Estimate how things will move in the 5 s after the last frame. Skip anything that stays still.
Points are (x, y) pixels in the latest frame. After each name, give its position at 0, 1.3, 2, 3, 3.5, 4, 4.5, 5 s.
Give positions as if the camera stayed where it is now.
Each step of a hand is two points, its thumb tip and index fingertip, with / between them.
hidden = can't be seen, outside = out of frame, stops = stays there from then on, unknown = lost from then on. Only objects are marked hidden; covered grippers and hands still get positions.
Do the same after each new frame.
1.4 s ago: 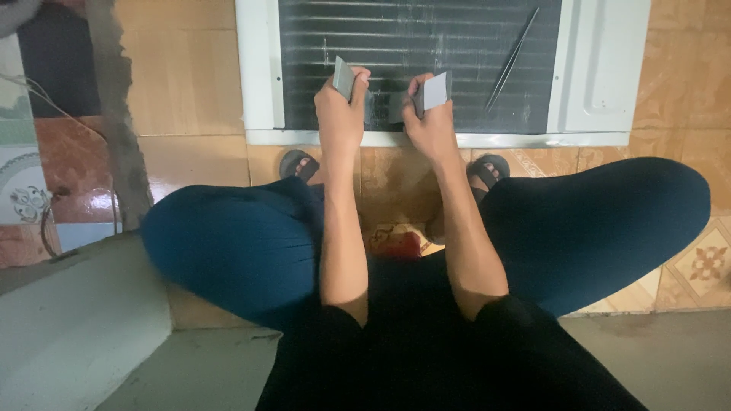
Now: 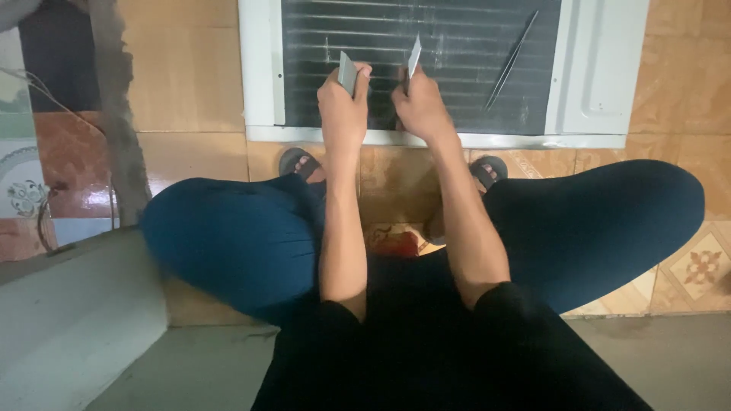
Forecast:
plain gray metal scraper blade: (348, 76) (352, 77) (349, 77) (338, 76) (330, 77) (340, 6) outside outside
gray scraper blade with white label: (412, 60) (402, 41) (429, 101) (427, 93) (406, 90) (481, 9) outside outside
left hand: (366, 72)/(368, 74) (371, 76)/(374, 74) (368, 72)/(371, 73) (358, 68)/(362, 63) (351, 66)/(353, 62) outside outside outside
right hand: (401, 93)/(399, 84) (401, 80)/(393, 84) (405, 100)/(411, 90) (406, 94)/(411, 82) (398, 91)/(397, 79) (460, 11)/outside outside outside

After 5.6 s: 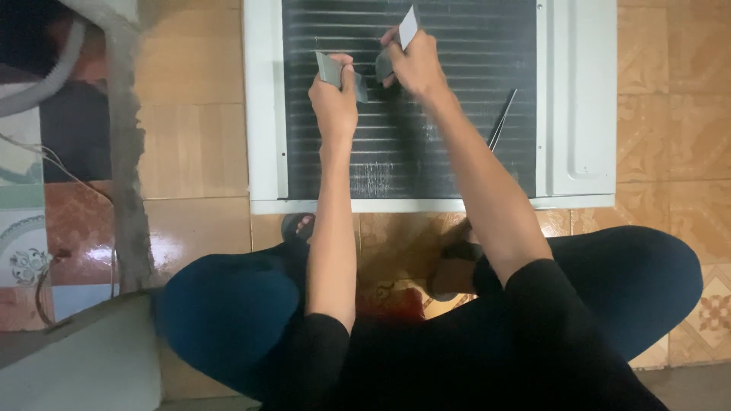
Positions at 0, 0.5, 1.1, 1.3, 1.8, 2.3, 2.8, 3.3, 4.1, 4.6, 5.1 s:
plain gray metal scraper blade: (335, 74) (336, 73) (334, 74) (332, 73) (332, 70) (331, 71) (331, 69) (324, 67) (351, 82) (343, 75) (340, 75)
gray scraper blade with white label: (400, 41) (400, 37) (383, 37) (389, 43) (396, 40) (395, 64) (395, 95) (426, 96) (457, 95) (413, 87) (410, 85)
left hand: (349, 70)/(352, 62) (350, 70)/(354, 62) (348, 70)/(353, 63) (348, 69)/(351, 60) (348, 68)/(354, 61) (348, 67)/(352, 60) (348, 68)/(353, 61) (338, 59)/(345, 52) (360, 84)/(367, 77) (354, 79)/(360, 73) (351, 78)/(358, 73)
right hand: (391, 46)/(383, 44) (390, 41)/(384, 43) (379, 52)/(381, 66) (381, 60)/(380, 68) (387, 54)/(379, 58) (390, 76)/(379, 74) (393, 98)/(378, 82) (413, 97)/(408, 83) (462, 74)/(444, 90) (409, 77)/(399, 84) (402, 75)/(395, 78)

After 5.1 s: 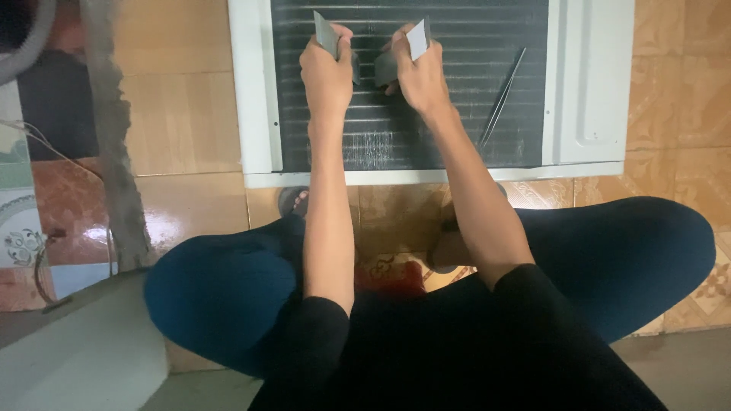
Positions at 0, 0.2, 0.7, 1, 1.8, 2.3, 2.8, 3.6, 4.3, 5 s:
plain gray metal scraper blade: (330, 40) (329, 40) (329, 38) (330, 37) (347, 45) (404, 59) (401, 61) (395, 63) (389, 60) (379, 56)
gray scraper blade with white label: (407, 50) (410, 49) (406, 50) (399, 48) (510, 26) (477, 96) (469, 85) (457, 82) (456, 72) (540, 67)
left hand: (343, 44)/(350, 38) (342, 43)/(349, 39) (342, 41)/(350, 37) (345, 40)/(352, 36) (360, 44)/(370, 40) (416, 62)/(421, 61) (413, 61)/(418, 59) (407, 62)/(413, 62) (402, 65)/(411, 63) (396, 46)/(401, 55)
right hand: (397, 39)/(390, 42) (403, 35)/(393, 38) (397, 37)/(389, 43) (387, 37)/(382, 44) (519, 2)/(494, 13) (460, 99)/(470, 77) (454, 79)/(457, 76) (442, 77)/(446, 83) (442, 74)/(440, 69) (527, 56)/(533, 47)

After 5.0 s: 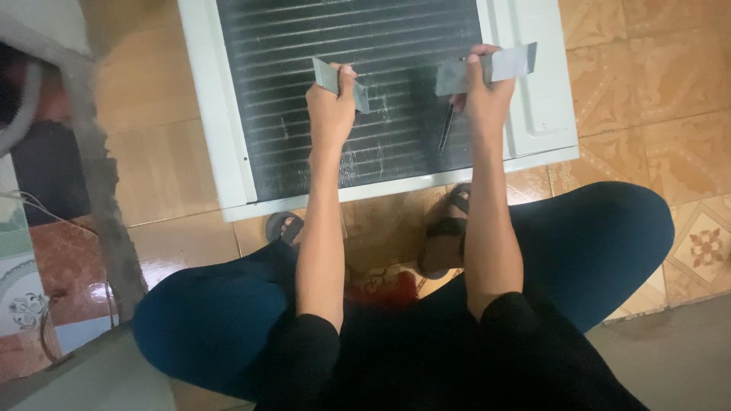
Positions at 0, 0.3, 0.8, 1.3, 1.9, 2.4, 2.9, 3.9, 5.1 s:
plain gray metal scraper blade: (333, 82) (321, 67) (252, 66) (243, 113) (242, 112) (241, 109) (243, 107) (252, 111) (268, 114)
gray scraper blade with white label: (487, 69) (472, 70) (345, 84) (319, 105) (315, 103) (315, 100) (309, 104) (288, 149) (309, 139)
left hand: (347, 71)/(354, 77) (321, 40)/(342, 56) (273, 60)/(271, 57) (261, 118)/(251, 103) (261, 118)/(250, 103) (259, 117)/(250, 100) (261, 118)/(256, 104) (266, 126)/(265, 113) (282, 133)/(279, 117)
right hand: (472, 61)/(477, 51) (464, 57)/(461, 49) (342, 76)/(333, 75) (320, 93)/(314, 94) (313, 92)/(303, 97) (315, 92)/(306, 96) (302, 98)/(296, 103) (286, 166)/(293, 163) (301, 156)/(308, 153)

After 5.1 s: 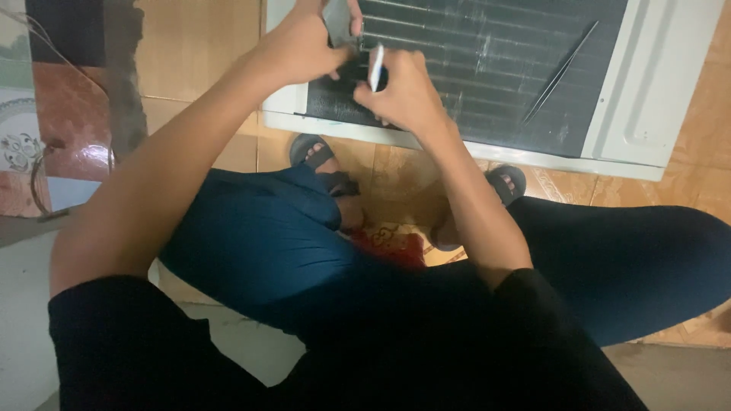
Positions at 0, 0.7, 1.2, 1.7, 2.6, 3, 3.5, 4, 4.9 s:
plain gray metal scraper blade: (339, 23) (336, 35) (345, 39) (366, 62) (363, 68) (360, 64) (366, 66) (364, 66) (376, 63)
gray scraper blade with white label: (377, 70) (441, 60) (435, 95) (422, 99) (407, 88) (405, 90) (407, 93) (427, 84) (422, 82)
left hand: (347, 53)/(352, 32) (346, 57)/(346, 38) (351, 56)/(355, 39) (375, 87)/(375, 65) (375, 100)/(378, 74) (371, 97)/(377, 70) (372, 95)/(378, 75) (377, 97)/(376, 76) (376, 94)/(386, 71)
right hand: (362, 88)/(370, 87) (415, 61)/(421, 59) (404, 97)/(417, 103) (400, 106)/(411, 108) (394, 96)/(400, 97) (391, 95)/(398, 98) (391, 98)/(400, 100) (402, 87)/(407, 90) (396, 89)/(406, 93)

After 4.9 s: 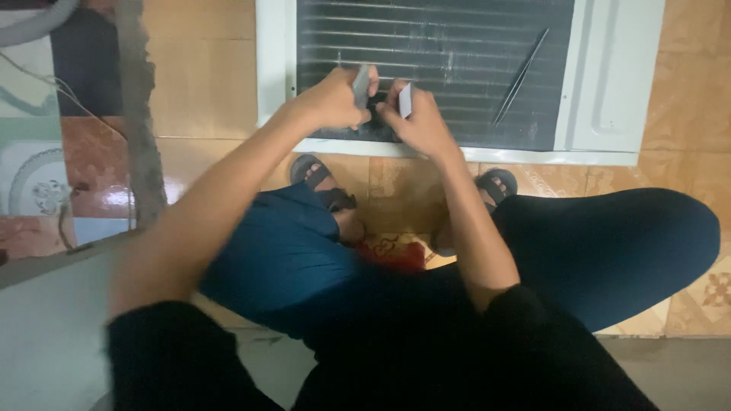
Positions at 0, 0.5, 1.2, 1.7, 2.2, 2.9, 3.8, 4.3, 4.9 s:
plain gray metal scraper blade: (361, 88) (337, 111) (349, 112) (354, 109) (355, 102) (355, 99) (358, 94) stops
gray scraper blade with white label: (404, 102) (417, 101) (420, 103) (407, 112) (406, 98) (442, 93) (430, 97) (419, 90) (421, 90)
left hand: (363, 115)/(370, 95) (356, 108)/(346, 99) (366, 119)/(364, 106) (368, 116)/(369, 103) (372, 108)/(372, 96) (371, 103)/(372, 92) (374, 104)/(375, 87) stops
right hand: (382, 110)/(390, 113) (394, 100)/(395, 101) (411, 94)/(402, 88) (397, 103)/(389, 98) (397, 98)/(390, 83) (438, 73)/(430, 74) (422, 83)/(413, 79) (409, 87)/(403, 76) (411, 79)/(405, 77)

